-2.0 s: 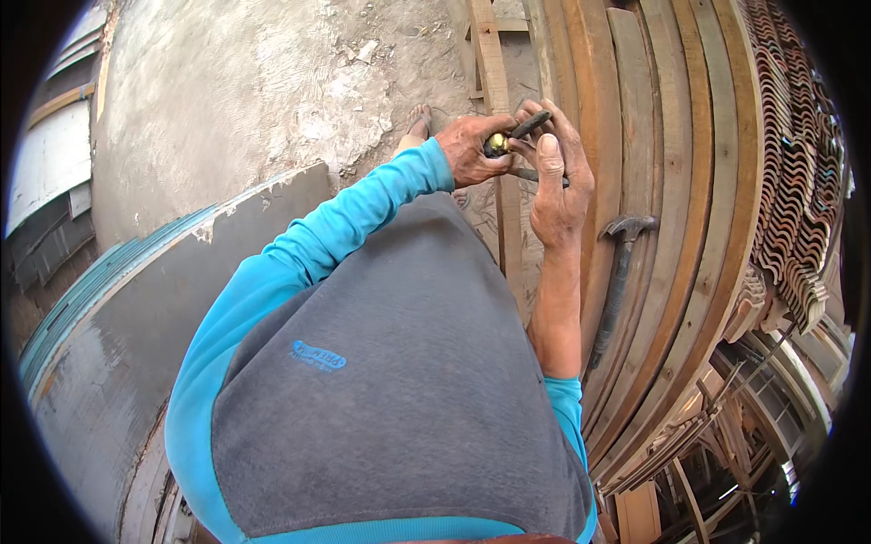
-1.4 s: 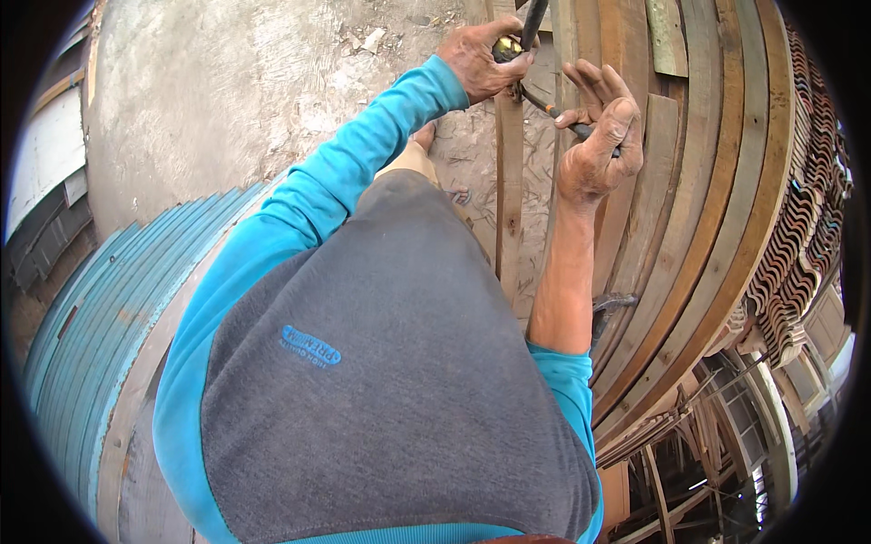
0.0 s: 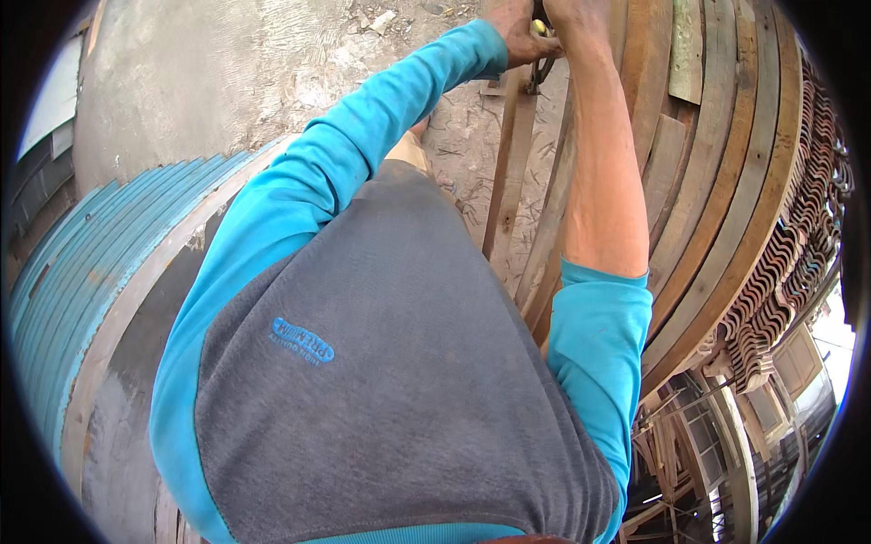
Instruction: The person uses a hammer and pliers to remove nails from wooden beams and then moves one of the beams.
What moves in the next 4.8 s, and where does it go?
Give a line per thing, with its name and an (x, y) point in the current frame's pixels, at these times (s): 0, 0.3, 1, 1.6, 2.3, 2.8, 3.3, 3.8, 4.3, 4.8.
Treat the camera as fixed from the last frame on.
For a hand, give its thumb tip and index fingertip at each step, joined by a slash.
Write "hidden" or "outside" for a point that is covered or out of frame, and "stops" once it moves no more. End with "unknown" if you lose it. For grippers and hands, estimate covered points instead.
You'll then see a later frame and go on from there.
black-handled pincer pliers: (539, 71) (576, 115) (530, 71) (576, 90) (611, 88) (570, 317) (526, 413) (516, 433) stops
claw hammer: (585, 326) (585, 326) (585, 326) (585, 326) (585, 326) (585, 326) (585, 326) (585, 326) (585, 326) (558, 348)
chisel with black and yellow handle: (539, 27) (547, 109) (526, 28) (549, 94) (519, 52) (445, 216) (435, 248) (412, 278) (408, 317) (420, 327)
left hand: (567, 55)/(557, 25) (558, 122)/(572, 78) (553, 46)/(541, 37) (566, 113)/(560, 73) (559, 78)/(541, 50) (474, 236)/(463, 212) (451, 270)/(449, 243) (426, 297)/(424, 272) (426, 329)/(417, 305) (428, 339)/(419, 321)
right hand: outside (623, 101)/(593, 69) outside (619, 53)/(576, 50) (726, 39)/(673, 27) (636, 398)/(636, 342) (547, 474)/(562, 440) (519, 491)/(537, 462) (533, 439)/(533, 439) (544, 371)/(565, 373)

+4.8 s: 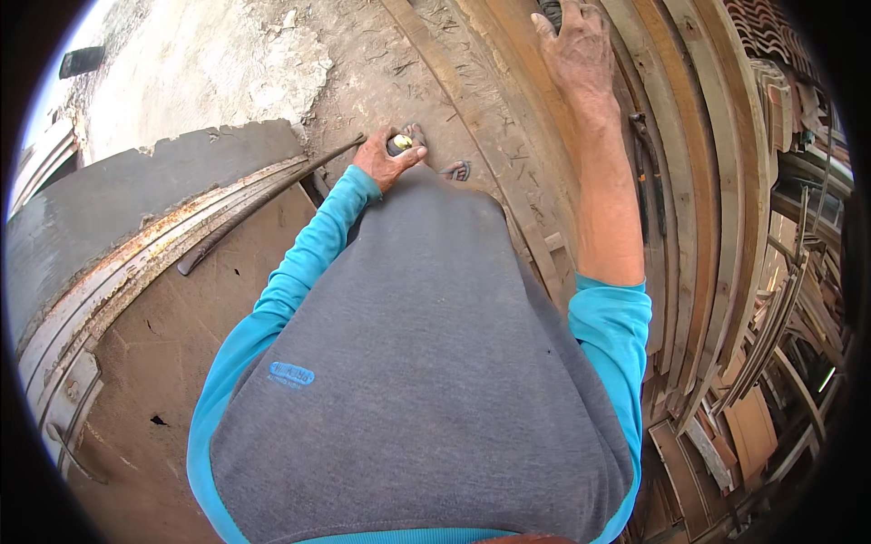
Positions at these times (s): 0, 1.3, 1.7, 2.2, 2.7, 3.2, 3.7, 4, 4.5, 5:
claw hammer: (551, 11) (664, 223) (683, 227) (707, 201) (679, 164) (577, 142) (555, 159) (758, 296) (781, 266) (607, 139)
chisel with black and yellow handle: (399, 143) (487, 74) (494, 78) (499, 84) (493, 91) (500, 84) (503, 98) (503, 97) (501, 99) (500, 107)
left hand: (418, 152)/(398, 142) (517, 83)/(504, 73) (524, 92)/(508, 83) (529, 107)/(514, 91) (519, 112)/(505, 103) (523, 118)/(509, 105) (528, 121)/(520, 106) (529, 116)/(514, 107) (524, 116)/(512, 107) (524, 131)/(515, 112)
right hand: (544, 15)/outside (612, 247)/(607, 245) (626, 250)/(628, 239) (640, 222)/(647, 212) (632, 198)/(633, 200) (571, 190)/(587, 185) (562, 200)/(574, 197) (809, 269)/(796, 260) (745, 221)/(737, 218) (590, 173)/(603, 172)

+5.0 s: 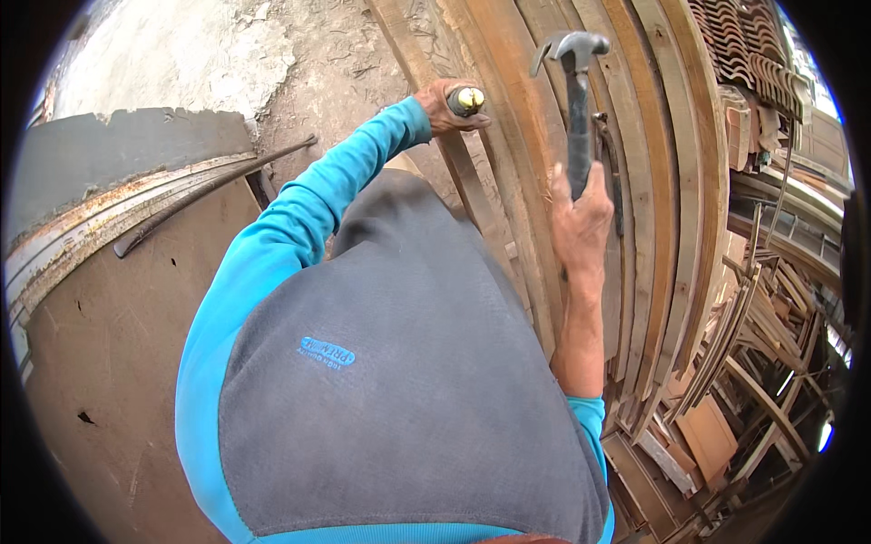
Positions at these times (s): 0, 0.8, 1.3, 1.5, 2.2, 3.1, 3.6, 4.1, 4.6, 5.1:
black-handled pincer pliers: (611, 163) (608, 167) (605, 187) (606, 188) (579, 191) (470, 120) (457, 100) (442, 103) (459, 106) (439, 105)
claw hammer: (578, 129) (575, 89) stops
chisel with black and yellow handle: (467, 101) (493, 143) (480, 98) (497, 158) (406, 34) (437, 96) (436, 113) (447, 120) (457, 126) (431, 88)
left hand: (488, 125)/(481, 107) (497, 150)/(498, 138) (492, 129)/(493, 115) (491, 152)/(499, 141) (419, 8)/(416, 2) (460, 98)/(456, 84) (461, 120)/(463, 93) (452, 80)/(442, 71) (482, 131)/(470, 90) (451, 90)/(456, 77)
right hand: (556, 166)/(568, 167) (603, 190)/(626, 176) (592, 214)/(614, 209) (595, 214)/(615, 209) (576, 228)/(581, 196) (499, 136)/(504, 124) (483, 55)/(457, 64) outside/(408, 20) (473, 73)/(452, 63) outside/(410, 20)

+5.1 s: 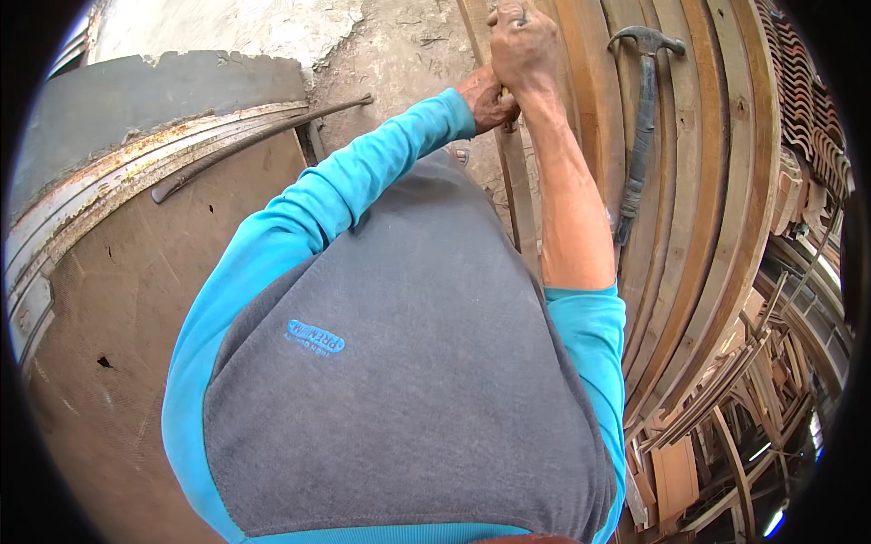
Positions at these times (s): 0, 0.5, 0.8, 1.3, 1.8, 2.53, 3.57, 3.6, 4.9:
black-handled pincer pliers: (509, 122) (531, 108) (538, 95) (500, 81) (503, 68) (426, 116) (535, 374) (536, 375) (530, 356)
chisel with black and yellow handle: (501, 92) (518, 124) (489, 118) (444, 111) (406, 107) hidden (463, 157) (463, 157) (426, 120)
long narrow wooden beam with mortise holes: (519, 190) (519, 190) (519, 190) (519, 190) (519, 190) (519, 190) (501, 119) (501, 118) (481, 111)
left hand: (521, 100)/(528, 86) (532, 129)/(534, 92) (535, 135)/(546, 95) (510, 87)/(487, 68) (438, 104)/(420, 103) (422, 116)/(413, 117) (513, 114)/(496, 131) (513, 114)/(496, 131) (499, 94)/(485, 108)
right hand: outside/(493, 20) (546, 59)/(524, 60) (538, 49)/(522, 63) outside/(500, 9) (500, 33)/(497, 42) (466, 90)/(472, 101) (550, 405)/(555, 379) (549, 408)/(555, 383) (547, 379)/(554, 366)

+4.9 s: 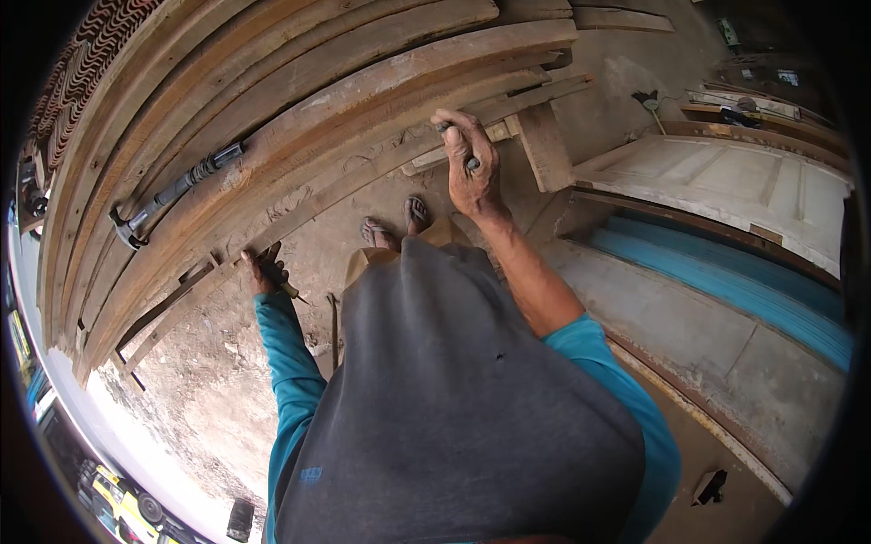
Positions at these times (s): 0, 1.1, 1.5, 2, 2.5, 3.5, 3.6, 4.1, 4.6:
black-handled pincer pliers: (459, 147) (546, 143) (544, 143) (502, 149) stops
claw hammer: (174, 190) (174, 190) (174, 190) (174, 190) (171, 193) (186, 186) (190, 187) (221, 169) (235, 162)
chisel with black and yellow handle: (287, 288) (366, 255) (365, 251) (329, 275) (304, 294) (137, 338) (114, 343) (91, 313) hidden
long narrow wooden beam with mortise holes: (306, 208) (284, 266) stops
left hand: (242, 248)/(269, 240) (318, 244)/(346, 236) (316, 243)/(344, 234) (280, 272)/(302, 259) (263, 292)/(280, 284) (130, 327)/(134, 333) (106, 328)/(107, 336) (91, 305)/(86, 314) (90, 315)/(85, 317)
right hand: (456, 132)/(448, 117) (589, 156)/(578, 165) (586, 146)/(585, 158) (514, 45)/(517, 42) (219, 173)/(204, 150) (217, 189)/(231, 157) (218, 191)/(232, 159) (236, 183)/(260, 147) (245, 178)/(269, 143)

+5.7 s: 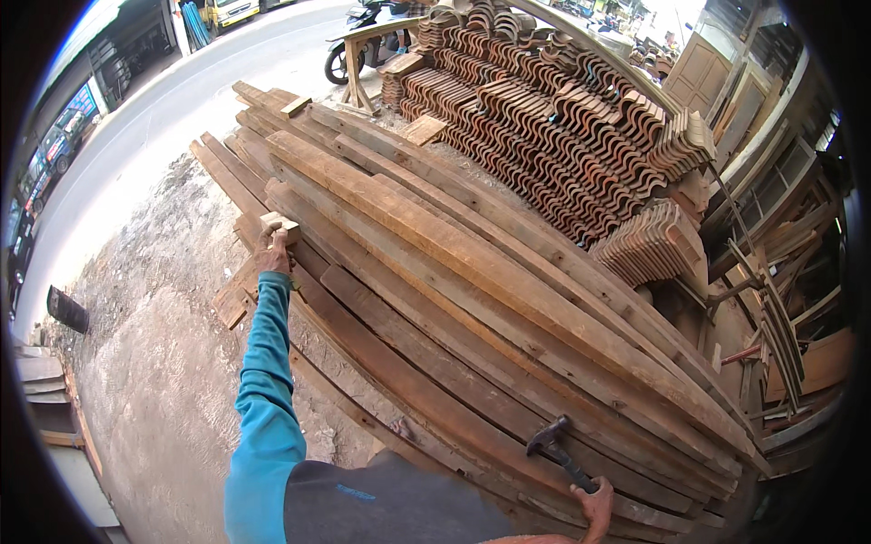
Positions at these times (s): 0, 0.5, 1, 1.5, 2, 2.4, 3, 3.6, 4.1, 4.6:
claw hammer: (568, 462) (556, 460) (566, 463) (665, 354) (673, 364) (684, 375) stops
chisel with black and yellow handle: hidden (416, 286) (451, 316) (480, 341) (505, 362) (437, 477) (445, 492) (453, 505) hidden hidden
short pale wood block: (280, 226) (468, 245) (585, 305) (575, 290) (580, 302) stops
long narrow wooden beam with mortise holes: (374, 428) (374, 428) (374, 428) (374, 428) (374, 428) (374, 428) (374, 428) (374, 428) (527, 507) (483, 489)
left hand: (284, 233)/(282, 227) (448, 271)/(445, 248) (571, 302)/(565, 291) (566, 294)/(561, 272) (553, 334)/(537, 304) (464, 481)/(448, 479) (450, 494)/(425, 496) (473, 509)/(460, 496) (460, 488)/(430, 488) (455, 462)/(449, 475)
right hand: (572, 489)/(591, 485) (571, 487)/(588, 483) (590, 495)/(605, 490) (691, 388)/(697, 385) (694, 399)/(707, 387) (591, 495)/(598, 489) (579, 526)/(587, 520) (573, 535)/(592, 523) (558, 532)/(574, 518) (561, 541)/(576, 514)

